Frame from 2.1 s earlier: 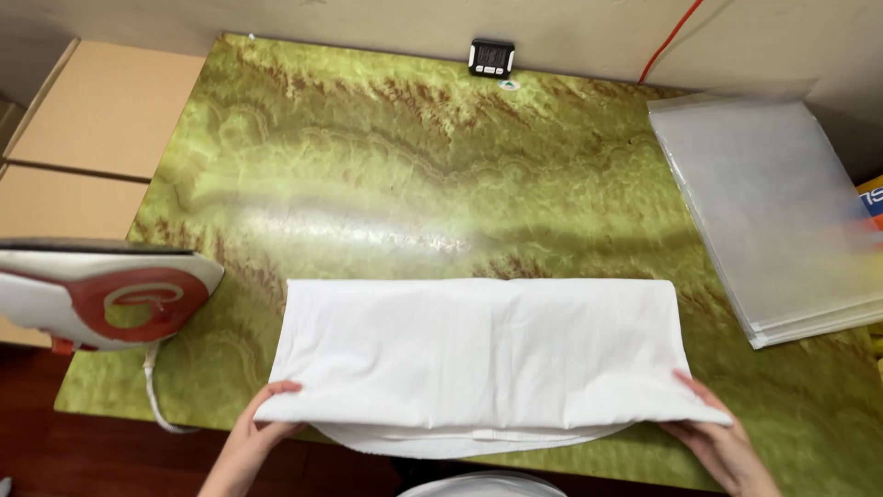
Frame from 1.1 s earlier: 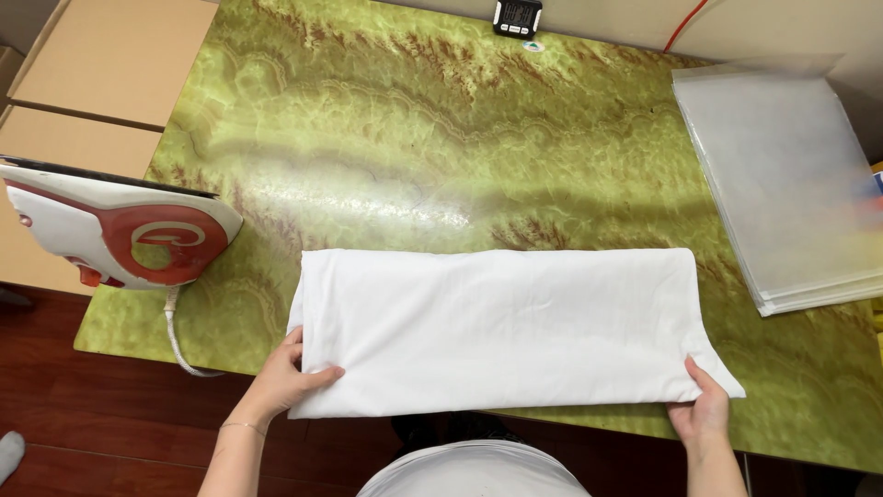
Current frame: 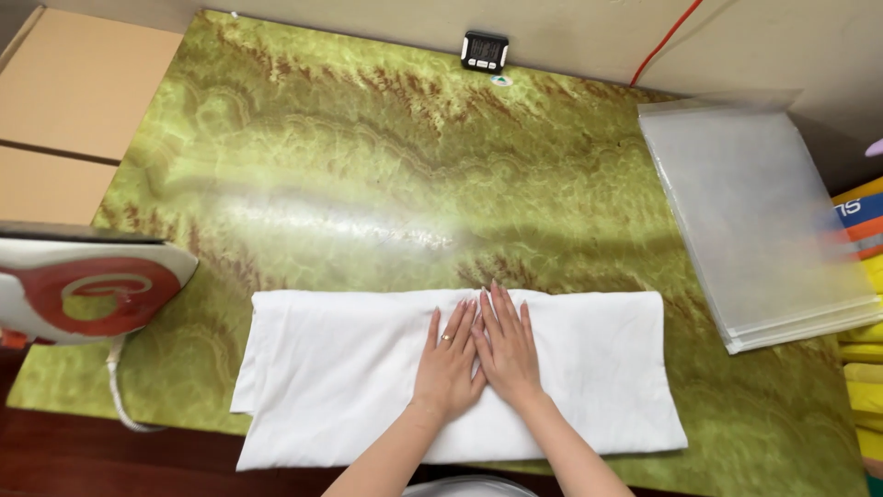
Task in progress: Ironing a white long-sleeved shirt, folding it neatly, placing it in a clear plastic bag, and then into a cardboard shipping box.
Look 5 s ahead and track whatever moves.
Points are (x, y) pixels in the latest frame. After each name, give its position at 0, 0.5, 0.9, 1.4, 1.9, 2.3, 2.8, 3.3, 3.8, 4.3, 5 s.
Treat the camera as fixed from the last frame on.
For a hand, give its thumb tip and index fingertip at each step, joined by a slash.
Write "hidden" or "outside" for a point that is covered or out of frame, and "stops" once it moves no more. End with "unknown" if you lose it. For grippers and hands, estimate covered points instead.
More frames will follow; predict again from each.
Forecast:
white long-sleeved shirt: (458, 376) (458, 376) (458, 376) (458, 376) (458, 376) (453, 373) (460, 354) (473, 344) (486, 335) (487, 222) (448, 354)
left hand: (492, 362)/(484, 313) (329, 318)/(311, 284) (415, 343)/(389, 305) (371, 376)/(350, 333) (357, 408)/(315, 366) (444, 443)/(426, 380) (439, 416)/(416, 364) (458, 270)/(442, 243) (475, 262)/(441, 266) (398, 98)/(396, 132) (375, 458)/(366, 461)
right hand: (476, 329)/(481, 293) (602, 300)/(607, 276) (558, 325)/(583, 293) (589, 371)/(593, 337) (549, 369)/(569, 342) (504, 409)/(507, 373) (585, 351)/(599, 318) (553, 411)/(562, 413) (518, 397)/(520, 389) (628, 171)/(617, 169) (526, 438)/(536, 419)

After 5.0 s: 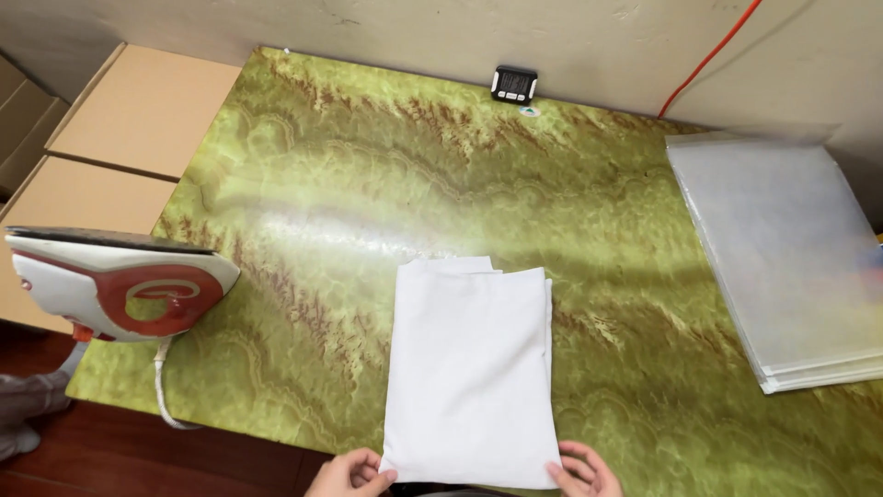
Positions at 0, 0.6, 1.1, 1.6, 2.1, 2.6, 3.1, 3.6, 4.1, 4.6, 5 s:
white long-sleeved shirt: (470, 376) (493, 367) (484, 369) (454, 374) (452, 375) (483, 372) (482, 373) (488, 386) (483, 385) (477, 383) (462, 362)
left hand: (395, 475)/(386, 477) (441, 315)/(441, 327) (444, 324)/(437, 312) (388, 353)/(390, 332) (396, 349)/(393, 332) (447, 316)/(445, 305) (441, 308)/(439, 301) (457, 319)/(449, 307) (438, 302)/(436, 275) (487, 420)/(468, 370) (431, 334)/(433, 294)
right hand: (547, 468)/(558, 449) (554, 375)/(563, 353) (538, 361)/(554, 358) (526, 322)/(524, 319) (499, 331)/(500, 341) (547, 349)/(555, 360) (542, 405)/(529, 403) (547, 484)/(540, 480) (552, 358)/(580, 350) (473, 362)/(462, 325) (543, 366)/(551, 329)

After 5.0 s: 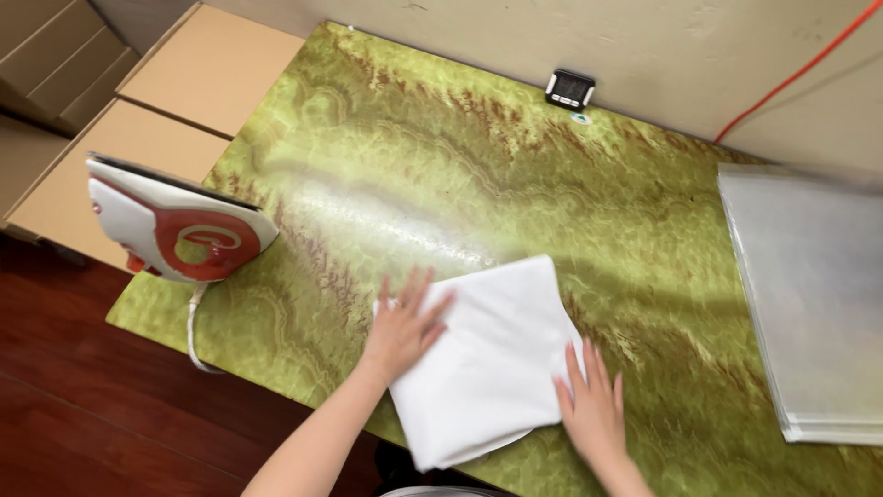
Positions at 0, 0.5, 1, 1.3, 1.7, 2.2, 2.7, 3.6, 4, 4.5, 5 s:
white long-sleeved shirt: (476, 359) (465, 366) (465, 366) (468, 367) (461, 369) (447, 334) (453, 309) (451, 253) stops
left hand: (451, 326)/(459, 287) (456, 372)/(423, 319) (452, 369)/(427, 322) (407, 272)/(407, 272) (401, 279)/(390, 286) (444, 347)/(457, 307) (459, 335)/(467, 287) (510, 345)/(533, 310) stops
right hand: (556, 377)/(570, 342) (465, 340)/(477, 299) (534, 317)/(549, 281) (499, 335)/(511, 298) (505, 340)/(513, 305) (458, 343)/(464, 306) (557, 387)/(588, 364) (717, 418)/(770, 413) (719, 415)/(791, 420) (728, 411)/(769, 404) (724, 400)/(762, 401)

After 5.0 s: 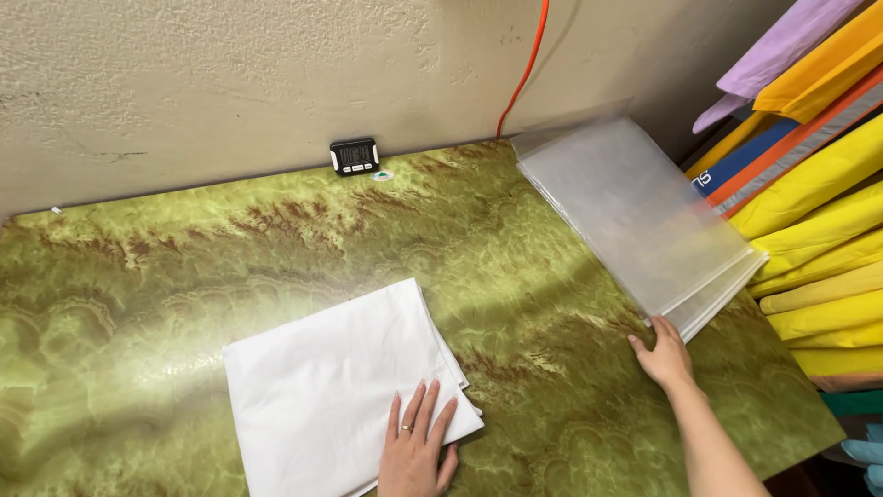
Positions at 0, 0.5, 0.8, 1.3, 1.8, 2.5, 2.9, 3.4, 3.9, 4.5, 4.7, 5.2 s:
white long-sleeved shirt: (348, 393) (348, 393) (348, 393) (348, 393) (348, 393) (348, 393) (348, 393) (348, 393) (348, 393) (366, 397) (370, 393) (397, 460)
clear plastic zip bag: (636, 211) (634, 209) (636, 210) (594, 304) (545, 349) (545, 349) (566, 347) (577, 342) (569, 332) (561, 332) stops
left hand: (456, 445)/(456, 398) (454, 444)/(455, 395) (452, 444)/(455, 397) (439, 445)/(451, 399) (446, 438)/(425, 388) (679, 449)/(676, 433) (674, 441)/(667, 443) (615, 461)/(604, 459) outside/(498, 492) outside outside (311, 452)/(303, 433)
right hand: (631, 335)/(652, 315) (644, 302)/(652, 299) (646, 308)/(658, 306) (532, 419)/(536, 406) (599, 493)/(588, 476) (683, 454)/(675, 443) (694, 447)/(687, 442) (695, 440)/(693, 434) (693, 435)/(686, 423) (356, 373)/(341, 295) (357, 373)/(348, 308) (443, 448)/(441, 415)

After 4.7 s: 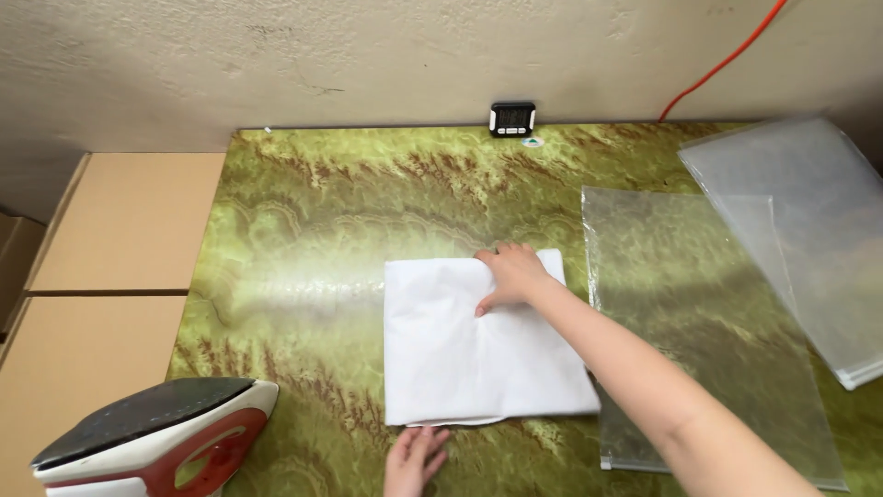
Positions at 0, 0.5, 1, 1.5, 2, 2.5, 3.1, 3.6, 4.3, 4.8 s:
white long-sleeved shirt: (483, 338) (506, 400) outside outside outside outside outside (704, 493) (661, 348) (641, 344)
clear plastic zip bag: (701, 331) (701, 331) (701, 331) (689, 318) (714, 329) (691, 322) (696, 357) (666, 327) (652, 317) (641, 319)
left hand: (428, 431)/(433, 430) (429, 371)/(420, 355) (726, 477)/(735, 446) (672, 457)/(670, 453) (727, 406)/(719, 415) (729, 457)/(727, 434) (769, 467)/(777, 460) (568, 450)/(549, 420) (575, 461)/(568, 420) (563, 463)/(567, 419)
right hand: (477, 317)/(477, 258) (559, 400)/(552, 374) outside outside outside outside outside/(724, 474) outside/(755, 495) (768, 412)/(713, 397) (638, 421)/(626, 413)

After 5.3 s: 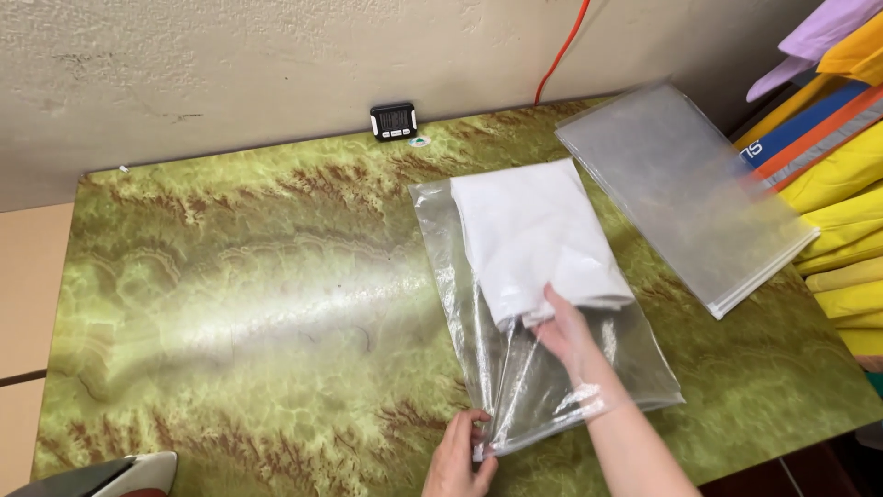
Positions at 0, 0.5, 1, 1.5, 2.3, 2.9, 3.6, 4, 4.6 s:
white long-sleeved shirt: (535, 240) (534, 242) (534, 242) (534, 242) (498, 288) (498, 289) (496, 384) stops
clear plastic zip bag: (538, 304) (533, 295) (532, 294) (529, 299) (483, 342) (482, 336) (478, 386) stops
left hand: (491, 455)/(488, 420) (480, 434)/(474, 431) (479, 437)/(470, 459) (480, 440)/(463, 465) (355, 483)/(361, 488) (374, 424)/(419, 408) (388, 441)/(374, 467) (476, 419)/(471, 372) (476, 407)/(476, 361)
right hand: (541, 283)/(534, 278) (620, 392)/(618, 377) (478, 445)/(476, 461) (518, 422)/(514, 437) (645, 457)/(643, 447) (579, 443)/(560, 409) (582, 442)/(598, 436) (512, 400)/(511, 364) (491, 399)/(497, 355)

